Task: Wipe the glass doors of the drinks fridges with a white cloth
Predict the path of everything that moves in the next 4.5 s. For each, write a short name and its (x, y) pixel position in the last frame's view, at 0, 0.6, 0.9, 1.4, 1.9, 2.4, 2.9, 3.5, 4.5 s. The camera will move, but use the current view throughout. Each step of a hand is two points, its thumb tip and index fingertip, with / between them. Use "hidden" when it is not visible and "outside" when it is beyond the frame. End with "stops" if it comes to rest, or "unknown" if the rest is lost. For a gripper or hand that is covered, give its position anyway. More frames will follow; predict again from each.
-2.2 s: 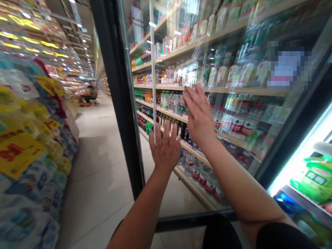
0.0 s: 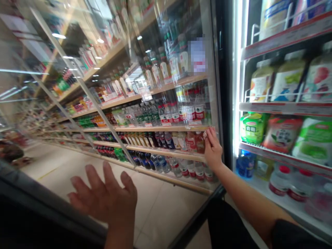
white patterned cloth: (207, 133) (190, 106) (154, 129) (114, 135) (125, 118) (183, 100) (205, 102) (131, 126) (150, 86)
left hand: (126, 174)/(106, 165) (127, 173)/(105, 167) (127, 174)/(106, 167) (126, 175)/(99, 173) (126, 174)/(111, 166) (126, 174)/(111, 166) (127, 174)/(115, 165) (126, 175)/(117, 165) (118, 167)/(100, 155)
right hand: (207, 137)/(207, 127) (192, 115)/(187, 102) (159, 143)/(142, 134) (125, 156)/(102, 154) (137, 136)/(111, 131) (185, 115)/(178, 103) (205, 107)/(203, 96) (143, 140)/(114, 138) (158, 100)/(139, 87)

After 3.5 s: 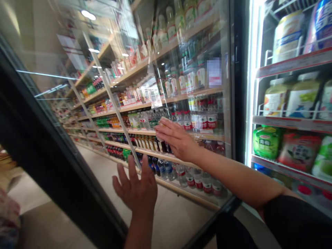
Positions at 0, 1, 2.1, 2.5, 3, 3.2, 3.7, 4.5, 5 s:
white patterned cloth: (162, 126) (179, 96) (164, 103) (148, 141) (142, 146) (102, 115) (96, 104) (145, 115) (111, 122)
left hand: (148, 169)/(146, 157) (144, 160)/(136, 146) (145, 161)/(137, 147) (146, 164)/(136, 154) (150, 161)/(151, 147) (114, 134)/(115, 111) (124, 128)/(112, 103) (157, 139)/(156, 118) (136, 143)/(129, 123)
right hand: (168, 139)/(151, 134) (183, 107)/(171, 96) (167, 113)/(155, 104) (155, 157)/(139, 147) (179, 136)/(179, 120) (179, 138)/(179, 122) (179, 138)/(179, 120) (180, 138)/(177, 121) (181, 138)/(177, 123)

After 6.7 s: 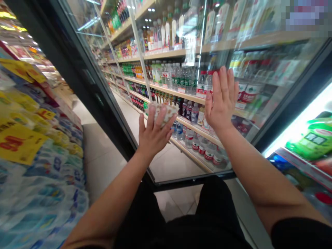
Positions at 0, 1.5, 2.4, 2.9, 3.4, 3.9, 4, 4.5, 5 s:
white patterned cloth: (163, 114) (154, 93) (185, 77) (208, 62) (221, 77) (225, 97) (226, 99) (225, 89) (207, 96)
left hand: (173, 129)/(174, 113) (168, 118)/(166, 96) (204, 117)/(197, 78) (173, 116)/(171, 96) (172, 117)/(170, 96) (171, 116)/(169, 96) (171, 115)/(169, 96) (168, 113)/(164, 94) (169, 113)/(163, 94)
right hand: (208, 97)/(214, 72) (210, 100)/(216, 77) (189, 119)/(193, 95) (198, 92)/(196, 71) (217, 92)/(218, 71) (224, 103)/(227, 87) (224, 104)/(223, 91) (224, 96)/(226, 77) (201, 107)/(200, 90)

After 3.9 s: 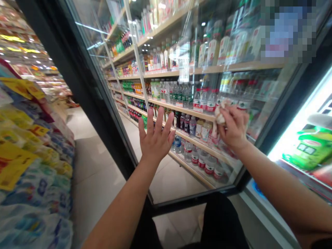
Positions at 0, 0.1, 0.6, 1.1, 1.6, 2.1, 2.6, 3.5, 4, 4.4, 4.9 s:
white patterned cloth: (222, 114) (223, 116) (221, 108) (206, 113) (234, 122) (227, 118) (241, 119) (212, 110) (194, 96) (188, 76) (223, 68)
right hand: (221, 119)/(223, 106) (221, 120)/(219, 109) (220, 113)/(221, 99) (201, 123)/(199, 109) (225, 131)/(233, 118) (220, 129)/(224, 113) (230, 125)/(245, 109) (208, 123)/(213, 104) (192, 111)/(186, 92) (187, 96)/(179, 71) (215, 84)/(220, 57)

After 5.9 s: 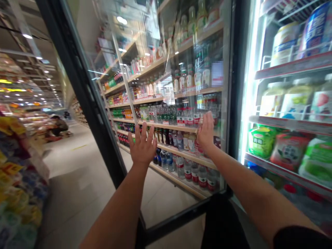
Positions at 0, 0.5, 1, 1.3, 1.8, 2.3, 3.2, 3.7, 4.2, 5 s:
white patterned cloth: (204, 120) (197, 130) (195, 123) (172, 121) (168, 116) (152, 115) (139, 99) (135, 96) (129, 99) (153, 112)
right hand: (202, 126)/(205, 115) (196, 139)/(194, 127) (193, 132)/(192, 119) (175, 132)/(168, 121) (166, 124)/(167, 109) (180, 122)/(184, 107) (182, 124)/(185, 109) stops

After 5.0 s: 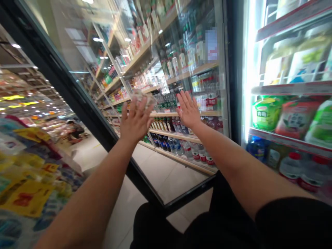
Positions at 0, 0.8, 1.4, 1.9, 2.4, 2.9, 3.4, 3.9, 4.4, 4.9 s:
white patterned cloth: (143, 100) (159, 113) (138, 100) (132, 95) (135, 96) (135, 95) (139, 99) (146, 91) (165, 100) (162, 113)
left hand: (153, 119)/(154, 105) (162, 130)/(167, 118) (151, 117)/(149, 102) (147, 113)/(144, 96) (151, 114)/(147, 98) (150, 115)/(147, 99) (156, 118)/(153, 101) (159, 111)/(157, 95) (168, 119)/(171, 102) (165, 130)/(169, 117)
right hand: (177, 108)/(177, 94) (177, 109)/(178, 95) (178, 110)/(178, 95) (178, 111)/(178, 96) (179, 111)/(179, 97) (179, 111)/(179, 98) (180, 112)/(179, 99) (180, 113)/(179, 100) (181, 114)/(179, 101) (183, 117)/(180, 105)

